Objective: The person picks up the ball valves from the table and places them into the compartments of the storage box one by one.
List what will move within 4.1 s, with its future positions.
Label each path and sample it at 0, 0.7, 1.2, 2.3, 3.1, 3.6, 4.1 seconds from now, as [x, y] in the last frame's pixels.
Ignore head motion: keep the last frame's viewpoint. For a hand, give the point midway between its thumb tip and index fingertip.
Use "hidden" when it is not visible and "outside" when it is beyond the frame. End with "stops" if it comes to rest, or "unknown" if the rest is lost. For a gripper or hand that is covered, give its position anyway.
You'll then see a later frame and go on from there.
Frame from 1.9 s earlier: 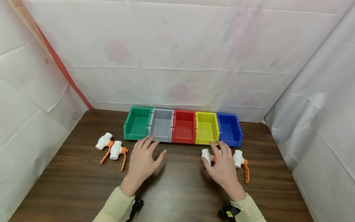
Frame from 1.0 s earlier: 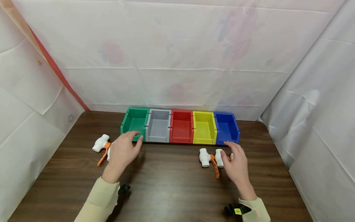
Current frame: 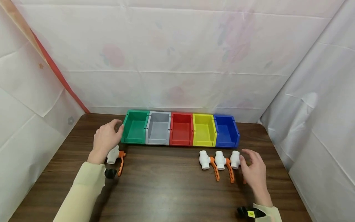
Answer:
white ball valve with orange handle: [236, 161] [236, 161] [236, 161] [235, 161] [238, 158] [240, 149] [238, 141]
right hand: [238, 154] [237, 159] [233, 160] [229, 161] [231, 159] [233, 151] [232, 143]

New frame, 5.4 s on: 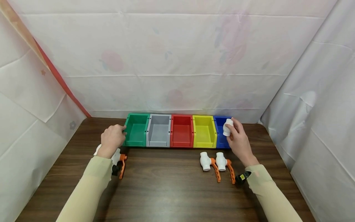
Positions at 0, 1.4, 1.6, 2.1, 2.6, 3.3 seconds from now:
white ball valve with orange handle: [229, 128] [224, 129] stops
right hand: [223, 131] [217, 131] stops

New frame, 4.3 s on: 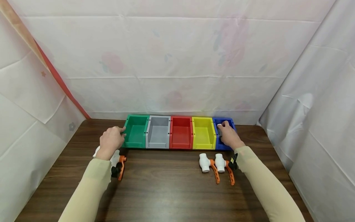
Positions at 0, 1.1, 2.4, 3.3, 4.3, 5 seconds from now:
right hand: [216, 131] [217, 132] [214, 161] [215, 163] [217, 163] [219, 160]

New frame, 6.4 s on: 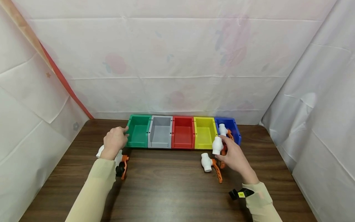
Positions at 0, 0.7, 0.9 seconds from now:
white ball valve with orange handle: [219, 146] [216, 141] [216, 139]
right hand: [213, 147] [211, 141] [210, 139]

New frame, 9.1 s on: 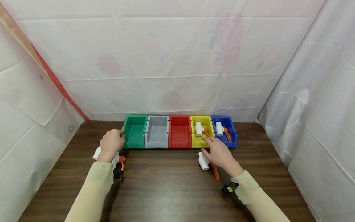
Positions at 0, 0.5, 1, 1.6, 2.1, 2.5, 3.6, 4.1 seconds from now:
white ball valve with orange handle: [205, 162] [205, 162] [205, 162] [204, 161] [203, 161] [203, 161] [197, 149] [191, 141]
right hand: [197, 145] [197, 159] [196, 164] [197, 162] [198, 162] [199, 162] [191, 150] [186, 142]

